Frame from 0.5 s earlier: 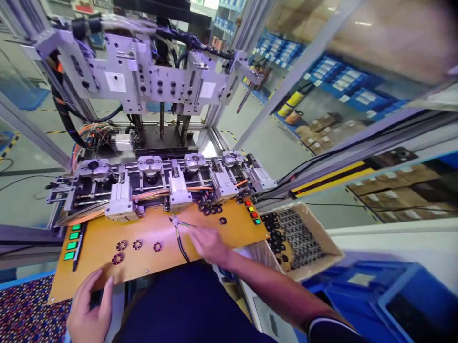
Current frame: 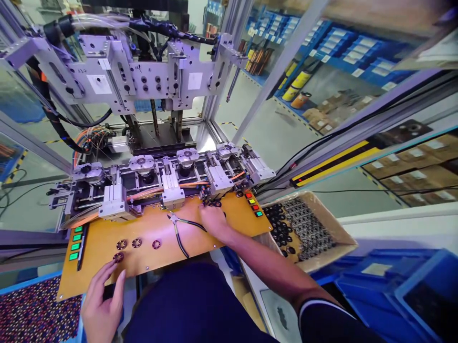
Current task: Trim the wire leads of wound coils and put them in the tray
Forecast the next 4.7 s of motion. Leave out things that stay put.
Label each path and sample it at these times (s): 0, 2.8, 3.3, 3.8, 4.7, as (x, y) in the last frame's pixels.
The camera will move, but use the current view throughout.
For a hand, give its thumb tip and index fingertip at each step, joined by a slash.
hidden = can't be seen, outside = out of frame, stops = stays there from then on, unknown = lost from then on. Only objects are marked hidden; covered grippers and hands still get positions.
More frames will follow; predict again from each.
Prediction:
black unwound stator core: hidden (215, 214) (200, 212) (190, 146) (186, 150)
left hand: (125, 275)/(118, 266) (111, 269)/(104, 257) (136, 264)/(134, 254) (133, 266)/(132, 258) (183, 242)/(186, 230)

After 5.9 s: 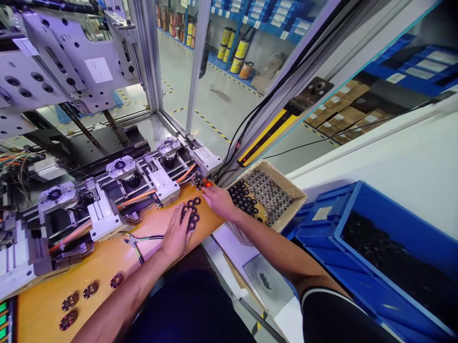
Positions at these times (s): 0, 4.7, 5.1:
wound coil with red wire: (69, 319) outside outside
left hand: (191, 228)/(192, 209) outside outside

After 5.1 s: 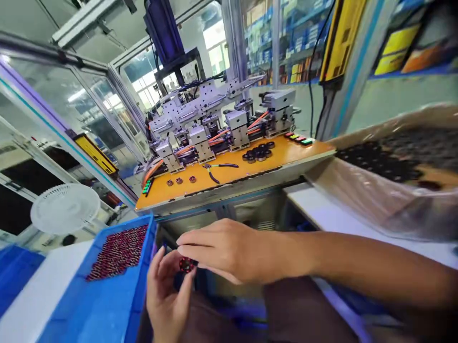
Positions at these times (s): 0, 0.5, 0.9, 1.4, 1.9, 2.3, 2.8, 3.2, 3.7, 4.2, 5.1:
wound coil with red wire: (187, 265) (215, 308) (229, 301) (235, 302) (236, 310) (239, 316) (254, 331) (245, 320) (246, 326) (244, 331) (245, 335)
left hand: (189, 270)/(161, 249) (224, 311)/(189, 277) (234, 313)/(205, 281) (238, 314)/(211, 278) (243, 324)/(236, 302) (243, 328)/(238, 308) outside/(253, 315) (251, 336)/(244, 312) outside/(244, 314) outside/(245, 316) outside/(250, 328)
right hand: (201, 260)/(191, 258) outside (233, 315)/(241, 300) (238, 299)/(249, 302) (237, 313)/(252, 313) (241, 314)/(257, 313) (238, 320)/(242, 319) (247, 312)/(251, 314) (253, 315)/(256, 326) (253, 328)/(262, 340) (257, 338)/(258, 335)

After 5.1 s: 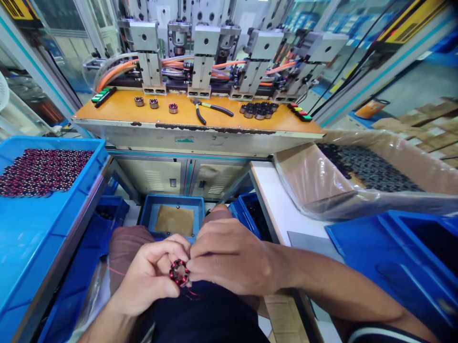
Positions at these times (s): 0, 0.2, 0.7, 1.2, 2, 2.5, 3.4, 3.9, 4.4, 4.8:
wound coil with red wire: (179, 272) (180, 268) (182, 249) (185, 279) (182, 273) (183, 266) (178, 241) (176, 239) (173, 238) (185, 229)
left hand: (179, 298)/(185, 265) (183, 291)/(186, 260) (180, 261)/(184, 245) (177, 292)/(183, 261) (176, 273)/(189, 266) (160, 265)/(184, 253) (174, 249)/(180, 240) (176, 248)/(164, 235) (171, 251)/(161, 240) (159, 226)/(157, 214)
right hand: (193, 278)/(193, 273) (192, 270)/(191, 269) (196, 253)/(193, 257) (204, 267)/(196, 281) (196, 268)/(194, 273) (198, 265)/(193, 269) (190, 243)/(190, 251) (189, 232)/(192, 244) (176, 254)/(181, 247) (188, 231)/(186, 223)

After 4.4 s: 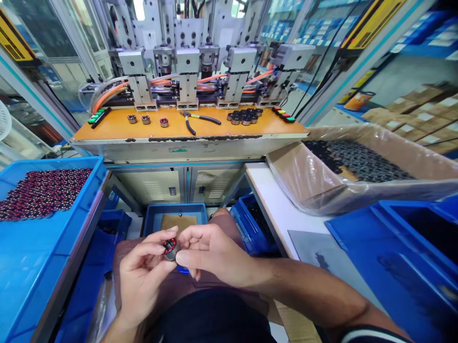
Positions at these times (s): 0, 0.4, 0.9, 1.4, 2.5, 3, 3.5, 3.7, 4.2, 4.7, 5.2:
wound coil with red wire: (171, 249) (182, 239) (180, 245) (178, 247) (181, 255) (176, 258) (173, 264) (177, 256) (187, 250) (185, 251) (178, 245)
left hand: (171, 262)/(160, 252) (159, 238)/(156, 226) (181, 256)/(181, 238) (175, 257)/(176, 246) (192, 263)/(189, 246) (182, 267)/(179, 245) (185, 284)/(177, 256) (186, 266)/(179, 248) (194, 255)/(191, 242) (185, 259)/(179, 246) (178, 257)/(178, 240)
right hand: (173, 264)/(179, 257) (186, 241)/(182, 233) (186, 268)/(181, 250) (193, 245)/(197, 252) (184, 252)/(196, 266) (187, 247)/(199, 261) (190, 244)/(203, 260) (192, 249)/(200, 261) (191, 254)/(196, 264) (201, 243)/(208, 255) (193, 274)/(201, 253)

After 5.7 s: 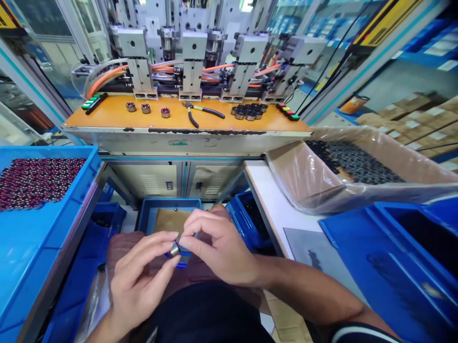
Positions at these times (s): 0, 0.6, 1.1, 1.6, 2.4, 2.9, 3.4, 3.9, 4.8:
wound coil with red wire: (175, 249) (119, 239) (116, 243) (141, 239) (143, 246) (143, 245) (143, 248) (145, 250) (148, 252)
wire cutters with black and green handles: (196, 111) (196, 119) (196, 126) (184, 257) (172, 266) (172, 264) (178, 254) (178, 271) (178, 267)
left hand: (171, 259)/(172, 246) (120, 250)/(117, 243) (117, 254)/(112, 246) (138, 251)/(138, 242) (140, 257)/(142, 248) (141, 255)/(142, 247) (141, 257)/(141, 253) (144, 265)/(113, 256) (145, 266)/(124, 253)
right hand: (179, 238)/(183, 246) (167, 115)/(173, 100) (199, 143)/(201, 127) (198, 283)/(177, 245) (195, 292)/(165, 252) (194, 290)/(162, 253) (191, 281)/(169, 257) (208, 307)/(172, 260) (203, 304)/(186, 299)

